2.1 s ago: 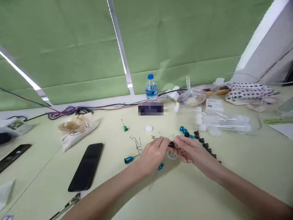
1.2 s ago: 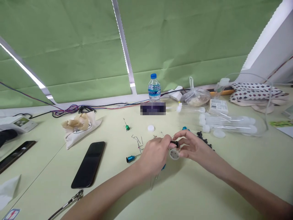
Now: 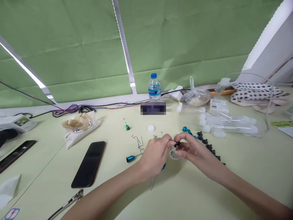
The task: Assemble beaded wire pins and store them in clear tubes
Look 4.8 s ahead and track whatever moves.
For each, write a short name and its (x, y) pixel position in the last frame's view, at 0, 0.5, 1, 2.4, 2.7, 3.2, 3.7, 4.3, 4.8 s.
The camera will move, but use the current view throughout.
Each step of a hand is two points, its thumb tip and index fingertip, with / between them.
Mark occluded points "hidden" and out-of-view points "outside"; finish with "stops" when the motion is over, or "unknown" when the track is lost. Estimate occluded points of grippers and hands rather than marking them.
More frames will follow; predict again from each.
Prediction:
black metal cylinder bead: (175, 145) (175, 145) (173, 144) (174, 145) (175, 145) (171, 150) (182, 157) (216, 177) (203, 156)
black screw cap: (179, 145) (179, 145) (178, 145) (179, 145) (181, 147) (176, 151) (187, 160) (234, 186) (251, 184)
left hand: (173, 140)/(172, 150) (171, 139)/(170, 151) (170, 139)/(169, 151) (170, 140)/(169, 151) (172, 140)/(171, 152) (174, 139)/(171, 157) (185, 147)/(181, 167) (215, 168)/(205, 180) (195, 158)/(197, 160)
right hand: (176, 149)/(175, 145) (179, 145)/(176, 146) (176, 150)/(174, 142) (178, 145)/(179, 146) (179, 144)/(176, 148) (184, 160)/(176, 154) (196, 168)/(187, 166) (223, 169)/(211, 180) (249, 190)/(231, 179)

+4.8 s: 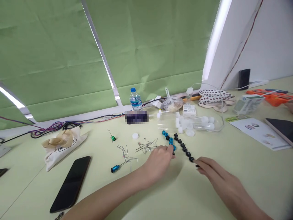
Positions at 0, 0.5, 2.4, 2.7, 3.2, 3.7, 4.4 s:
black screw cap: (197, 166) (200, 169) (183, 159) stops
left hand: (168, 155)/(170, 157) (174, 157)/(175, 156) (130, 127)/(129, 124) (128, 146)/(129, 149) (133, 138)/(134, 134) (129, 140)/(128, 131) (126, 149)/(130, 152)
right hand: (205, 174)/(195, 168) (200, 168)/(200, 171) (197, 183)/(188, 175) (161, 164)/(158, 154) (156, 148)/(154, 148) (157, 146)/(156, 149) (148, 179)/(140, 179)

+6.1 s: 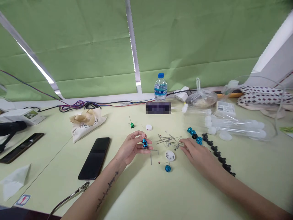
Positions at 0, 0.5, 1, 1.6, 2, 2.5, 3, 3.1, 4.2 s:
blue cylinder bead with wire pin: (145, 143) (144, 138) (138, 132) (145, 134) (146, 136) (148, 140) (148, 147) (148, 148) hidden
left hand: (146, 134)/(145, 139) (144, 133)/(146, 133) (138, 129)/(141, 127) (146, 134)/(148, 131) (151, 141)/(148, 136) (154, 144)/(151, 140) (152, 140)/(154, 148) (152, 140)/(153, 149) (145, 142)/(151, 141)
right hand: (183, 147)/(180, 146) (182, 142)/(180, 146) (166, 140)/(163, 144) (167, 149)/(159, 151) (160, 134)/(157, 138) (158, 139)/(157, 146) (164, 143)/(160, 150) (164, 144)/(159, 151) (158, 131)/(163, 148)

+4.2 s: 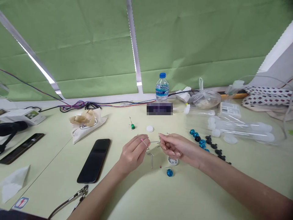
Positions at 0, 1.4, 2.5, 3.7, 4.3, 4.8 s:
blue cylinder bead with wire pin: hidden hidden hidden (148, 141) (147, 145) (163, 154)
thin metal hex key: (155, 142) (155, 140) (157, 143) (154, 139) (158, 132) (182, 110)
left hand: (146, 145)/(152, 144) (151, 143)/(153, 143) (152, 141)/(154, 144) (149, 139)/(151, 141) (150, 138)/(152, 144) (174, 155)/(176, 161)
right hand: (160, 133)/(164, 152) (158, 138)/(161, 152) (162, 134)/(161, 154) (159, 136)/(155, 140) (166, 131)/(163, 138) (195, 109)/(193, 116)

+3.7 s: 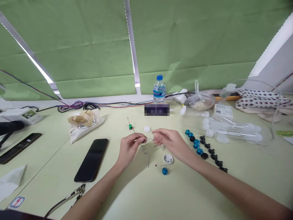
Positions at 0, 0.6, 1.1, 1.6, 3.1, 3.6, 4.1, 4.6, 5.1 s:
blue cylinder bead with wire pin: (144, 141) (143, 144) (159, 153) (159, 152) (148, 136) (153, 140) stops
thin metal hex key: (150, 139) (154, 132) (175, 111) (173, 121) hidden hidden hidden hidden hidden
left hand: (145, 138)/(147, 141) (146, 138)/(148, 143) (169, 154)/(171, 159) (169, 152)/(172, 155) (149, 134)/(148, 134) (156, 141)/(154, 140) (152, 137)/(152, 148) (150, 135)/(149, 148) (150, 135)/(148, 148)
right hand: (155, 135)/(151, 140) (161, 131)/(159, 137) (187, 111)/(185, 116) (179, 119)/(181, 126) (161, 130)/(158, 130) (156, 135)/(162, 147) (154, 139)/(162, 146) (155, 143)/(157, 141) (154, 143)/(157, 136)

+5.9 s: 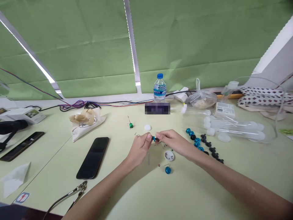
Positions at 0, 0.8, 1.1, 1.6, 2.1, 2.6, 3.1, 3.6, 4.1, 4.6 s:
black screw cap: (157, 140) (156, 138) (155, 139) (157, 137) (156, 138) (155, 140) (156, 137) (154, 138) (155, 140) (166, 125)
left hand: (151, 133)/(150, 146) (150, 133)/(147, 145) (150, 133)/(148, 146) (149, 132)/(146, 145) (149, 132)/(147, 145) (148, 132)/(146, 145) (148, 131)/(146, 144) (150, 131)/(143, 142) (152, 132)/(145, 144) (154, 140)/(149, 144)
right hand: (156, 136)/(158, 141) (156, 140)/(157, 137) (155, 136)/(158, 142) (154, 143)/(156, 133) (156, 134)/(158, 143) (156, 135)/(156, 142) (153, 143)/(155, 138) (155, 141)/(155, 142) (156, 137)/(158, 146) (167, 123)/(167, 129)

